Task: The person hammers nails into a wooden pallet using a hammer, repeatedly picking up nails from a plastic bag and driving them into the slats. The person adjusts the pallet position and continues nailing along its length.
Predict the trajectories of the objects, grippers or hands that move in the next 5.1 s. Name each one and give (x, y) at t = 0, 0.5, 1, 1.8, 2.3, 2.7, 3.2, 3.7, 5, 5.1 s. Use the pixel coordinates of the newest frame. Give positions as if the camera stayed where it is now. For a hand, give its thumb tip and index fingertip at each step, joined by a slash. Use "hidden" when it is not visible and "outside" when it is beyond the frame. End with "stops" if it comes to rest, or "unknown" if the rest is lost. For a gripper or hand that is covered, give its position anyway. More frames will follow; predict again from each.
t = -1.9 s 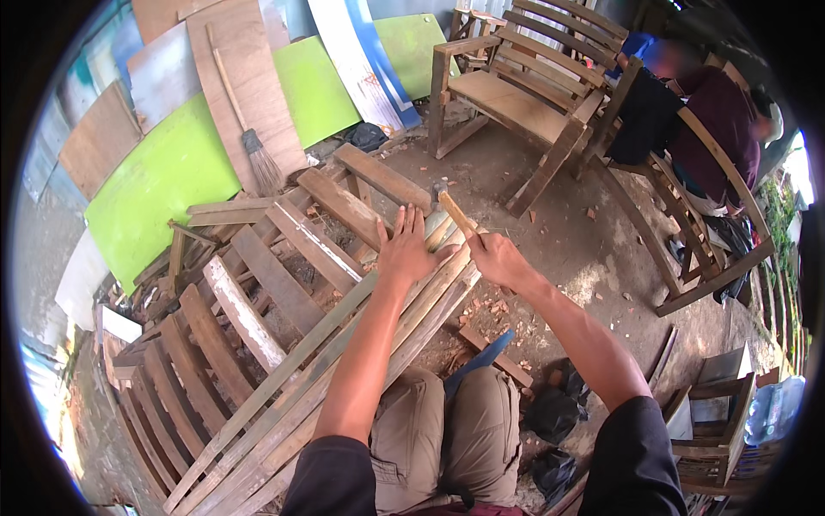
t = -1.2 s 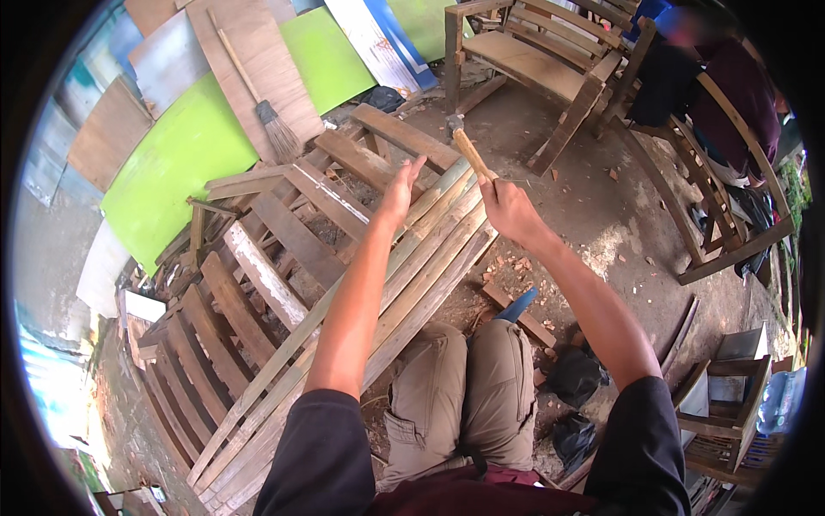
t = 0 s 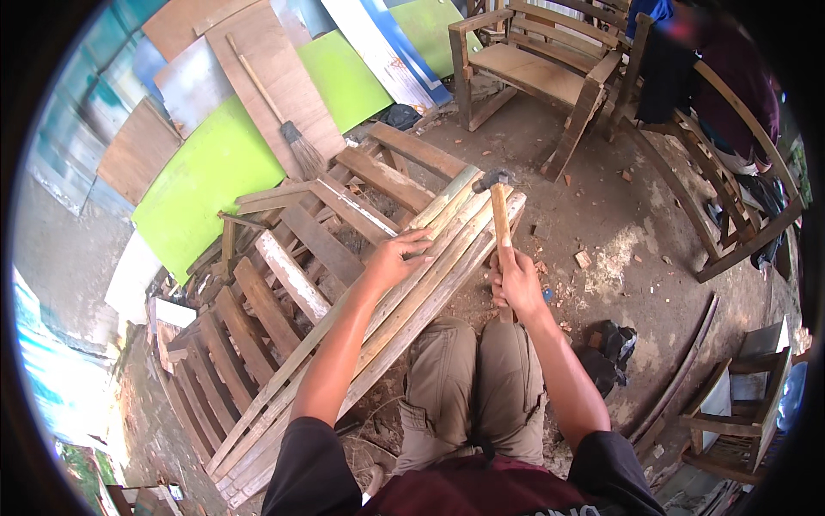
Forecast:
claw hammer with wooden handle: (500, 217) (535, 252) (536, 254) (529, 267) (551, 282) (547, 279) (496, 158) (479, 178) (553, 385) (553, 385)
long greenish bamboo strip: (316, 333) (329, 322) (334, 321) (345, 311) (456, 340) stops
left hand: (430, 261)/(433, 243) (434, 226)/(432, 222) (440, 239)/(438, 228) (431, 229)/(432, 222) (524, 185)/(516, 181) (471, 136)/(479, 140) (451, 209)/(428, 189) (453, 205)/(429, 185) (539, 416)/(529, 401) (533, 421)/(520, 405)
right hand: (505, 237)/(497, 269) (538, 274)/(522, 300) (538, 275)/(526, 302) (528, 288)/(512, 312) (542, 301)/(520, 316) (539, 300)/(519, 312) (500, 189)/(494, 211) (488, 180)/(499, 212) (523, 394)/(526, 394) (522, 396)/(525, 397)

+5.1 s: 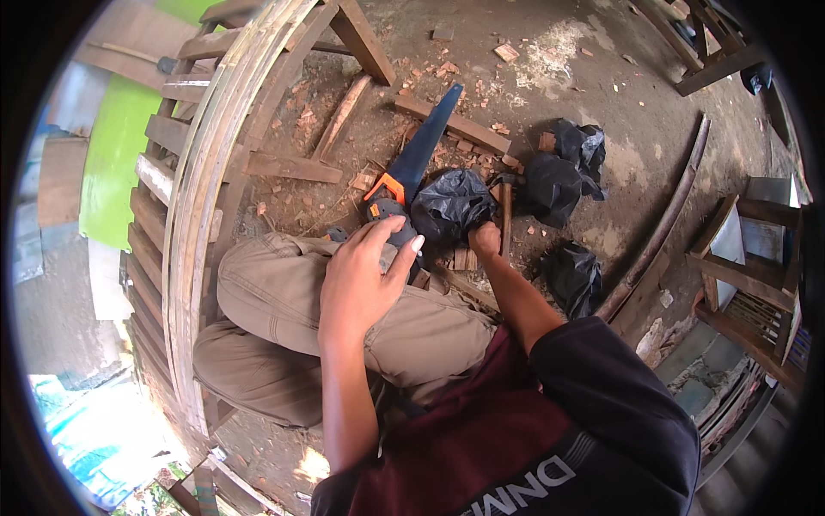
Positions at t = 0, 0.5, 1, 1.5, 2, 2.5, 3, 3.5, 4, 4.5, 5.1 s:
claw hammer with wooden handle: (507, 209) (507, 209) (511, 199) (482, 140) (181, 403) (193, 421) (195, 425) (174, 423) (170, 379) (170, 375) (170, 372)
small metal nail: hidden hidden hidden hidden (216, 415) (228, 430) (225, 433) (252, 453) (216, 410) (188, 429) (183, 397)
left hand: (416, 241)/(396, 219) (378, 253)/(360, 237) (390, 245)/(374, 227) (287, 342)/(278, 324) (232, 418)/(210, 424) (235, 426)/(228, 435) (233, 432)/(226, 439) (252, 462)/(250, 455) (221, 423)/(220, 418) (187, 433)/(189, 431) (180, 399)/(183, 400)
right hand: (473, 228)/(480, 230) (472, 222)/(483, 225) (497, 221)/(505, 218) (454, 172)/(459, 172) (218, 412)/(212, 408) (224, 430)/(228, 430) (223, 432)/(229, 435) (202, 421)/(181, 404) (176, 358)/(174, 356) stops

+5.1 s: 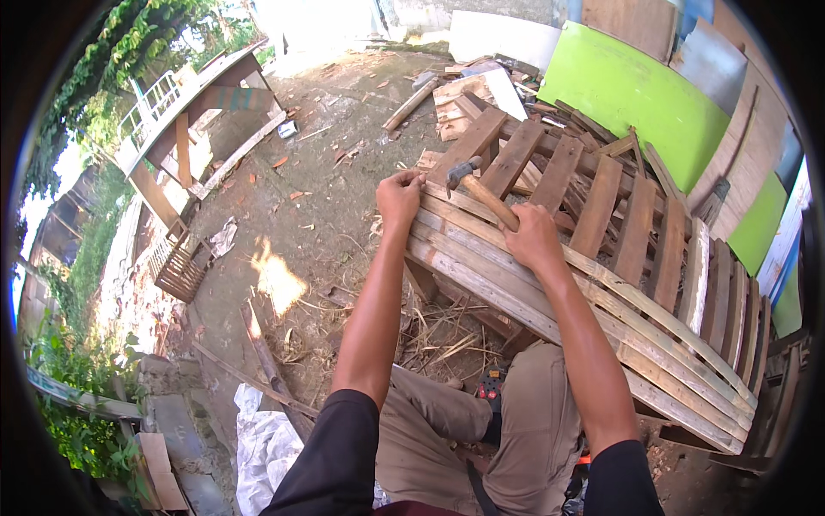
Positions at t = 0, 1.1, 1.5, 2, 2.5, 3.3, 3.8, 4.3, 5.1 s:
claw hammer with wooden handle: (489, 200) (446, 169) (444, 177) (438, 176) (453, 163) (443, 162) (444, 156) (457, 164) (432, 178)
left hand: (423, 176)/(417, 175) (425, 181)/(419, 177) (424, 182)/(419, 178) (424, 183)/(417, 178) (418, 179)/(412, 183) (415, 185)/(408, 198) (418, 185)/(410, 197) (417, 182)/(407, 193) (382, 171)/(389, 181)
right hand: (502, 223)/(511, 218) (446, 192)/(461, 196) (448, 198)/(462, 202) (444, 201)/(457, 206) (451, 183)/(466, 196) (448, 176)/(463, 192) (451, 174)/(462, 195) (456, 185)/(468, 199) (442, 199)/(460, 204)

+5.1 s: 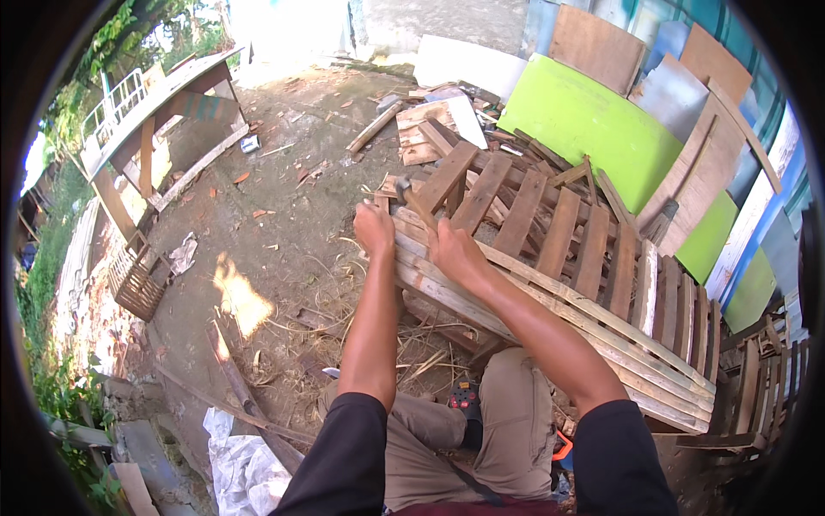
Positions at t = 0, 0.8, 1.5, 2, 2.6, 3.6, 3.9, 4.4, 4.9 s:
claw hammer with wooden handle: (419, 209) (445, 217) (660, 325) (637, 329) (630, 329) (631, 330) (630, 326) (660, 497) outside
long greenish bamboo strip: (565, 294) (565, 294) (565, 294) (585, 301) (587, 294) (592, 305) (596, 304) (627, 337) (627, 337)
left hand: (367, 198)/(371, 208) (362, 203)/(363, 201) (529, 250)/(524, 239) (603, 312)/(595, 300) (604, 314)/(597, 297) (603, 319)/(596, 300) (601, 312)/(595, 293) (617, 476)/(623, 471) (576, 509)/(582, 494)
right hand: (428, 229)/(442, 234) (440, 234)/(451, 244) (632, 326)/(635, 338) (608, 329)/(616, 332) (611, 326)/(619, 327) (611, 329)/(618, 331) (610, 327)/(617, 327) (596, 473)/(594, 475) (523, 512)/outside

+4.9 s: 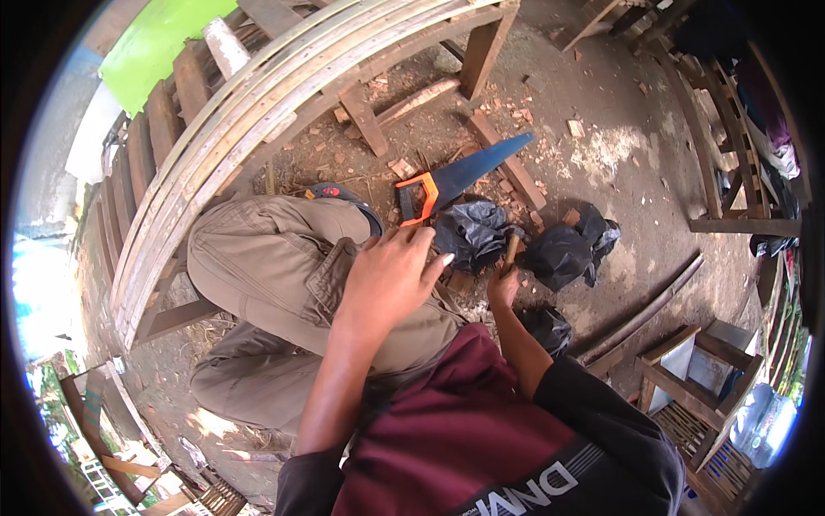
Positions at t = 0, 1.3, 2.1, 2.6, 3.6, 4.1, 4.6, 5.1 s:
claw hammer with wooden handle: (512, 250) (514, 252) (514, 252) (512, 257) (542, 213) (132, 146) (149, 111) (126, 125)
small metal nail: hidden hidden hidden hidden hidden (264, 135) (194, 109) (212, 115)
left hand: (444, 260)/(427, 237) (465, 278)/(449, 263) (466, 278)/(450, 260) (465, 276)/(448, 261) (482, 241)/(483, 218) (260, 168)/(247, 136) (193, 111)/(193, 107) (208, 114)/(207, 114)
right hand: (498, 264)/(511, 263) (474, 260)/(479, 251) (472, 263)/(478, 250) (485, 264)/(489, 257) (538, 197)/(540, 199) (275, 147)/(280, 139) (241, 102)/(252, 99) (250, 114)/(259, 133)

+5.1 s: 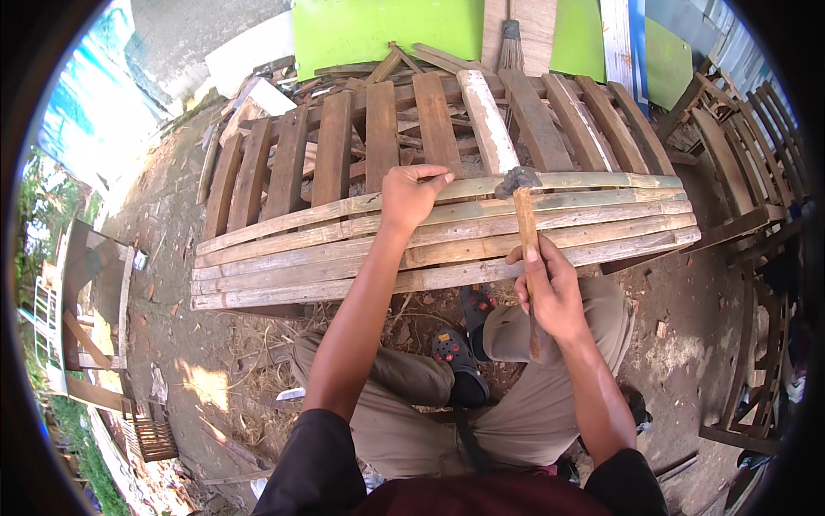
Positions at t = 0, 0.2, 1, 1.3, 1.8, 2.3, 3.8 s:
claw hammer with wooden handle: (526, 226) (521, 222) (473, 181) (466, 187) (466, 191) (477, 183) (453, 193)
left hand: (450, 177)/(443, 171) (450, 178)/(443, 172) (452, 182)/(446, 176) (451, 182)/(446, 175) (452, 183)/(444, 175) (454, 183)/(447, 176) (425, 183)/(429, 180)
right hand: (530, 248)/(515, 259) (524, 240)/(508, 249) (486, 205)/(484, 204) (485, 202)/(484, 203) (484, 205)/(486, 202) (493, 203)/(493, 199) (478, 201)/(486, 204)

